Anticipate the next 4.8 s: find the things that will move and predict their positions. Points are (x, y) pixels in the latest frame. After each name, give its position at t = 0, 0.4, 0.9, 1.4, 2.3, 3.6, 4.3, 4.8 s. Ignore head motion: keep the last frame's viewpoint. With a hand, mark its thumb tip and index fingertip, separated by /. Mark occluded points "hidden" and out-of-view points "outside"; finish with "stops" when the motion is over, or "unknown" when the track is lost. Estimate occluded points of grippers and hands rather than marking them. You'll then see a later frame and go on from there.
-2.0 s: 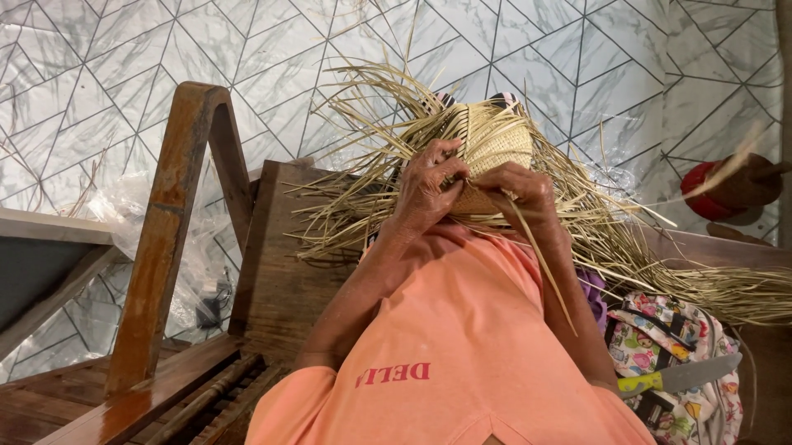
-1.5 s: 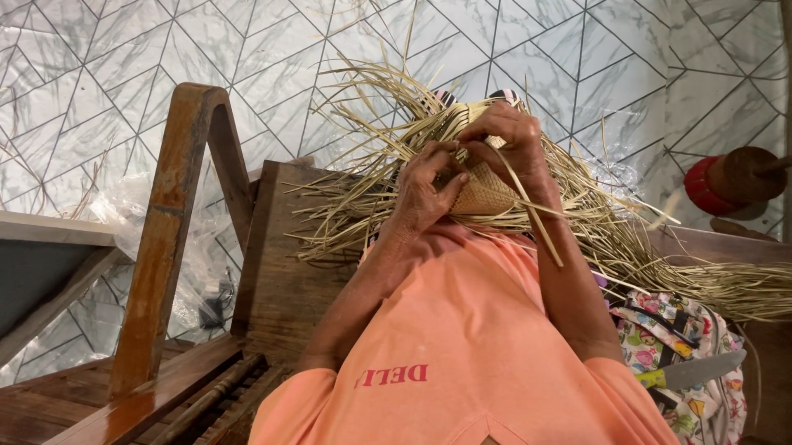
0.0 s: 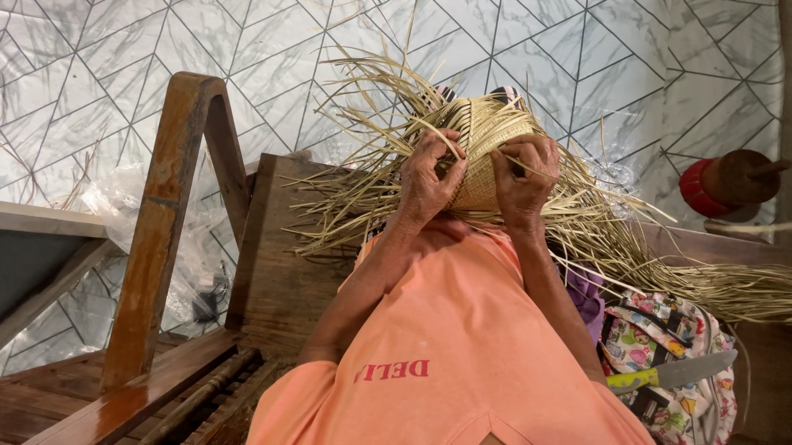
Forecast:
left hand: (462, 156)/(461, 155) (464, 157)/(462, 154) (468, 160)/(467, 157) (468, 162)/(468, 159) (468, 158)/(466, 157) (479, 163)/(467, 158) (463, 146)/(452, 139) (460, 145)/(460, 141)
right hand: (493, 148)/(501, 155) (515, 144)/(521, 138) (512, 152)/(516, 133) (556, 82)/(520, 71) (475, 155)/(482, 155) (451, 127)/(451, 120) (462, 171)/(469, 162) (484, 142)/(492, 146)

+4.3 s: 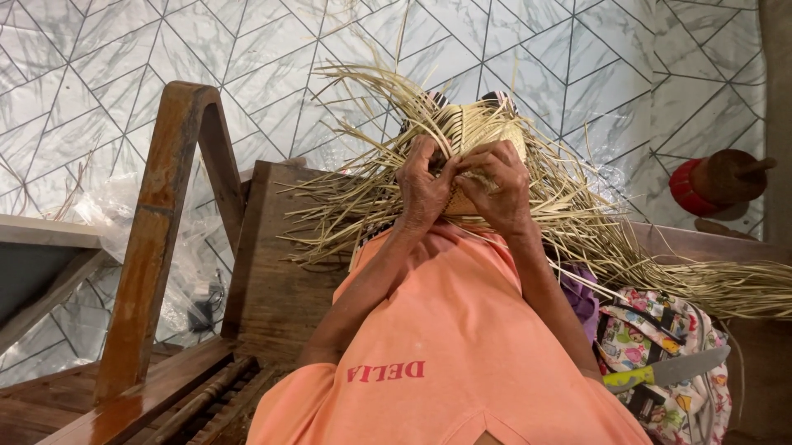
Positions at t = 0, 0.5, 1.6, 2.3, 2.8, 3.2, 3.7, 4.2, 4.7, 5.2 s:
left hand: (455, 152)/(444, 145) (452, 151)/(451, 147) (458, 164)/(452, 157) (460, 162)/(450, 158) (459, 158)/(453, 154) (461, 164)/(451, 159) (461, 159)/(453, 156) (463, 160)/(452, 156) (457, 160)/(453, 154) (460, 167)/(459, 168)
right hand: (454, 177)/(461, 167) (475, 148)/(483, 152) (519, 142)/(524, 130) (459, 166)/(468, 149) (511, 140)/(515, 142) (525, 144)/(519, 145) (486, 128)/(489, 147) (464, 166)/(475, 169) (465, 153)/(476, 157) (475, 180)/(474, 170)

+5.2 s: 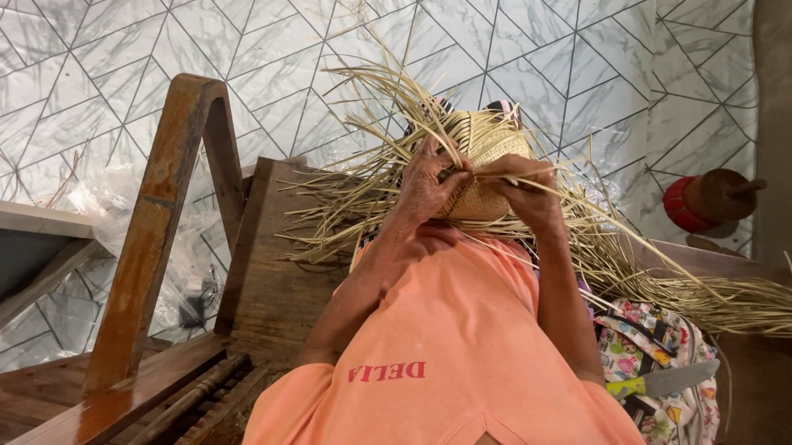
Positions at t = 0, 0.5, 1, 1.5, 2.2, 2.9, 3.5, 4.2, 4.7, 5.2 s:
left hand: (468, 171)/(467, 171) (476, 163)/(466, 143) (467, 155)/(455, 146) (464, 154)/(452, 149) (463, 164)/(458, 157) (464, 161)/(461, 160) (466, 167)/(472, 164) (473, 163)/(463, 155) (470, 151)/(442, 136) (463, 164)/(457, 145)
right hand: (482, 184)/(482, 174) (459, 135)/(464, 132) (490, 166)/(489, 155) (487, 158)/(493, 164) (489, 161)/(489, 160) (477, 163)/(484, 164) (480, 178)/(483, 171) (450, 132)/(454, 122) (469, 166)/(475, 170) (483, 152)/(492, 155)

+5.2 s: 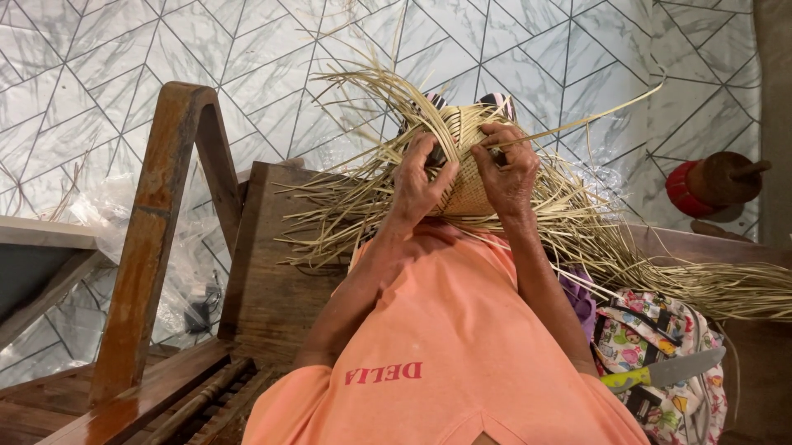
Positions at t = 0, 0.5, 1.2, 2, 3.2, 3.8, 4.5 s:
partly woven straw basket: (471, 159) (471, 159) (469, 160) (466, 161) (461, 173) (470, 179) (451, 180)
left hand: (453, 159)/(446, 139) (457, 165)/(435, 137) (395, 134)/(375, 156) (453, 192)/(418, 160) (460, 157)/(442, 126) (475, 161)/(478, 155) (444, 146)/(453, 124)
right hand: (473, 146)/(482, 148) (470, 144)/(482, 148) (470, 143)/(481, 146) (471, 142)/(481, 145) (472, 146)/(480, 144) (485, 147)/(491, 143) (448, 181)/(468, 145)

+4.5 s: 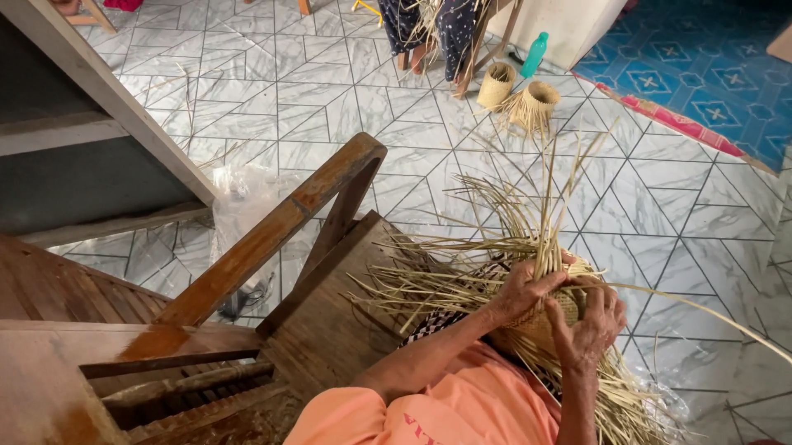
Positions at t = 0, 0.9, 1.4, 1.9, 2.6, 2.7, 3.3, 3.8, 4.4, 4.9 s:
left hand: (562, 273)/(574, 263) (592, 276)/(590, 278) (535, 317)/(537, 286) (530, 320)/(528, 299) (523, 318)/(525, 301) (523, 320)/(522, 303) (527, 321)/(527, 299) (528, 323)/(526, 301) (529, 322)/(521, 306) (527, 320)/(521, 307)
right hand: (551, 302)/(575, 284) (568, 306)/(598, 282) (555, 301)/(582, 273) (558, 300)/(583, 272) (555, 302)/(582, 273) (552, 302)/(579, 274) (560, 300)/(584, 274) (558, 302)/(582, 275) (554, 303)/(581, 277) (551, 302)/(578, 277)

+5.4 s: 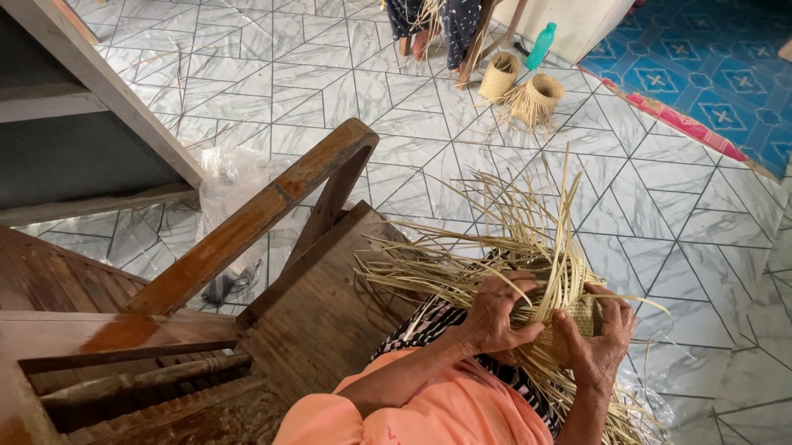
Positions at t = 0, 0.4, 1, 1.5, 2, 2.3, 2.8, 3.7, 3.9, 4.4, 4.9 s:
left hand: (540, 326)/(539, 284) (540, 321)/(543, 302) (537, 321)/(539, 292) (542, 319)/(540, 297) (553, 315)/(536, 302) (550, 318)/(539, 304) (548, 317)/(540, 301) (551, 313)/(539, 301) (552, 317)/(534, 296) (547, 316)/(528, 294) (550, 320)/(532, 302)
right hand: (559, 312)/(588, 286) (560, 312)/(588, 286) (553, 313)/(584, 286) (564, 311)/(587, 284) (564, 318)/(587, 286) (568, 315)/(585, 285) (578, 306)/(584, 285) (568, 312)/(582, 289) (566, 304)/(585, 283) (561, 306)/(581, 283) (570, 307)/(590, 287)

